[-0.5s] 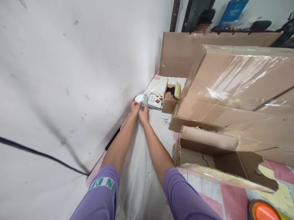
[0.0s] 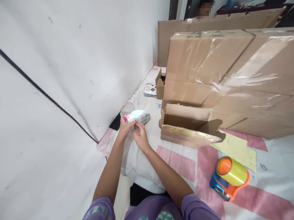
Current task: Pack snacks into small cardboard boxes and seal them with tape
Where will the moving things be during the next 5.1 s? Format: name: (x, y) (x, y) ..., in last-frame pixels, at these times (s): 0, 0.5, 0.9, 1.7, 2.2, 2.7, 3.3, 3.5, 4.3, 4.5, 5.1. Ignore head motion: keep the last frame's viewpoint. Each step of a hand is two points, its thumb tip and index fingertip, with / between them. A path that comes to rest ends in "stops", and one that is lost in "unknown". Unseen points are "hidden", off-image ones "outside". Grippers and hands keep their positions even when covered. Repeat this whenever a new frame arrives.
small cardboard box with taped flaps: (188, 127) (188, 127) (188, 127) (183, 130) (185, 130) (180, 133) (182, 137) stops
pink and blue soft pack with white lid: (137, 117) (163, 129) (187, 117) (178, 131) (184, 129) hidden hidden hidden hidden hidden hidden
orange and blue tape dispenser with yellow roll: (229, 178) (229, 178) (229, 178) (229, 178) (229, 178) (229, 178) (229, 178) (229, 178) (217, 177) (210, 174) (222, 175)
left hand: (136, 120)/(128, 116) (147, 138)/(139, 110) (182, 127)/(182, 107) (166, 141)/(177, 138) (169, 137)/(166, 123) (159, 127)/(160, 133) (178, 140)/(179, 136) (177, 141)/(179, 135) (200, 172)/(196, 160) (214, 195)/(212, 194) (222, 204)/(220, 211)
right hand: (134, 132)/(133, 124) (180, 157)/(184, 112) (194, 127)/(192, 112) (185, 138)/(182, 128) (221, 136)/(202, 131) (216, 133)/(213, 122) (227, 153)/(230, 141) (254, 173)/(259, 173) (241, 180)/(216, 167) (228, 182)/(210, 181) (250, 182)/(229, 178)

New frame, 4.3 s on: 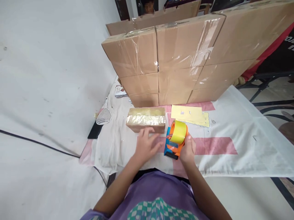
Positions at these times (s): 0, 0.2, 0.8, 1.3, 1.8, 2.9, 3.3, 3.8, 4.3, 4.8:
orange and blue tape dispenser with yellow roll: (176, 139) (172, 140) (178, 136) (179, 135) (179, 142) (185, 137) (186, 134) (208, 173) (189, 133) (190, 131)
strip of clear tape: hidden hidden hidden (174, 164) hidden hidden hidden hidden (142, 143) (145, 134)
left hand: (162, 140)/(160, 134) (171, 152)/(173, 153) (176, 155)/(178, 161) (171, 166)/(173, 173) (161, 164)/(157, 147) (165, 162)/(165, 166) (167, 163)/(169, 170) (148, 159)/(147, 167) (140, 140)/(145, 139) (147, 138)/(152, 134)
right hand: (187, 134)/(174, 133) (180, 139)/(172, 145) (191, 133)/(183, 137) (195, 129)/(187, 130) (193, 137)/(182, 139) (188, 132)/(185, 132) (195, 129)/(190, 128) (222, 148)/(209, 159) (193, 124)/(192, 125) (144, 130)/(144, 133)

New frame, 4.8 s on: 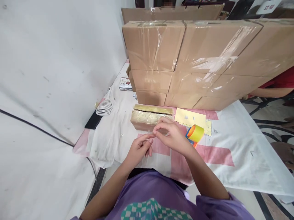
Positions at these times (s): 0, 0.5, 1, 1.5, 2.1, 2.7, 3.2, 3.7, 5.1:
small cardboard box with taped flaps: (151, 117) (151, 117) (150, 119) (150, 118) (150, 118) (150, 118) (150, 118) (150, 118) (261, 123)
strip of clear tape: (152, 134) (147, 109) (149, 114) hidden hidden hidden hidden hidden hidden
small white label sticker: (186, 117) (186, 117) (186, 117) (186, 117) (190, 114) (172, 122) (170, 125) (171, 125) hidden
left hand: (154, 139)/(157, 134) (124, 126)/(123, 118) (144, 126)/(146, 120) (144, 126)/(146, 120) (145, 127)/(145, 120) (145, 127)/(146, 120) (147, 129)/(147, 121) (145, 128)/(146, 121) (165, 122)/(164, 119)
right hand: (153, 130)/(152, 133) (145, 108)/(149, 112) (146, 108)/(151, 101) (201, 117)/(198, 116) (191, 113)/(189, 114) (173, 124)/(170, 122) (172, 129)/(168, 125) (174, 129)/(171, 124) (261, 137)/outside

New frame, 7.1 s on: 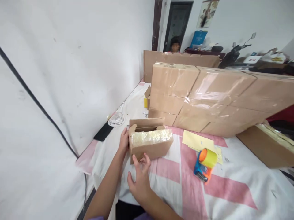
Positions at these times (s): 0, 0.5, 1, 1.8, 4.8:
small cardboard box with taped flaps: (150, 141) (156, 153) (157, 157) (158, 159) (157, 149)
white Super Meal snack pouch: (123, 112) (115, 129) (107, 138) (155, 139) (156, 152)
left hand: (130, 128)/(131, 127) (110, 130)/(113, 125) (87, 149)/(90, 137) (139, 134)/(137, 140) (131, 149)/(132, 150)
right hand: (131, 173)/(133, 155) (173, 162)/(178, 147) (179, 162)/(181, 153) (188, 186)/(193, 180) unknown

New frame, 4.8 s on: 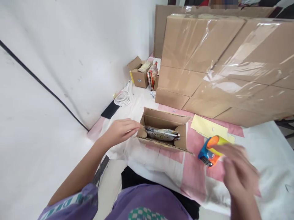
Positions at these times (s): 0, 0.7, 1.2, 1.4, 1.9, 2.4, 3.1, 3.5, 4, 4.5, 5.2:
orange and blue tape dispenser with yellow roll: (213, 150) (213, 150) (213, 150) (213, 150) (213, 150) (213, 150) (213, 150) (213, 150) (212, 156) (214, 160) (210, 161)
small cardboard box with taped flaps: (163, 131) (161, 133) (163, 133) (165, 132) (163, 137) (165, 138) (163, 136) stops
strip of clear tape: hidden hidden hidden hidden hidden hidden hidden hidden hidden (204, 183) (189, 172)
left hand: (135, 129)/(137, 130) (144, 130)/(142, 125) (129, 143)/(131, 117) (138, 149)/(140, 121) (143, 132)/(141, 120) (146, 134)/(154, 135) (157, 139)/(159, 138) (158, 142)/(164, 137) (197, 168)/(198, 159) (208, 180)/(206, 183) (187, 170)/(186, 176)

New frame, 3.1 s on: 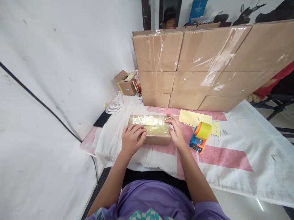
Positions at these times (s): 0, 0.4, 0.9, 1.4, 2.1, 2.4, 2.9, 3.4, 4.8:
orange and blue tape dispenser with yellow roll: (200, 137) (200, 137) (197, 139) (198, 141) (193, 141) (204, 170) (217, 182) (199, 138) (199, 135)
strip of clear tape: hidden hidden hidden (193, 165) (181, 160) (163, 152) (135, 140) (141, 140) (161, 124)
left hand: (144, 132)/(146, 132) (145, 134)/(149, 128) (185, 152)/(185, 145) (195, 160)/(196, 164) (178, 158)/(179, 165) (184, 179)/(182, 185) (136, 143)/(137, 142) (139, 142)/(141, 142) (155, 139)/(156, 130)
right hand: (169, 128)/(165, 123) (194, 128)/(200, 119) (199, 131)/(195, 131) (214, 136)/(199, 142) (215, 132)/(201, 138) (227, 158)/(213, 179) (239, 163)/(228, 184) (211, 128)/(206, 135) (161, 117)/(166, 112)

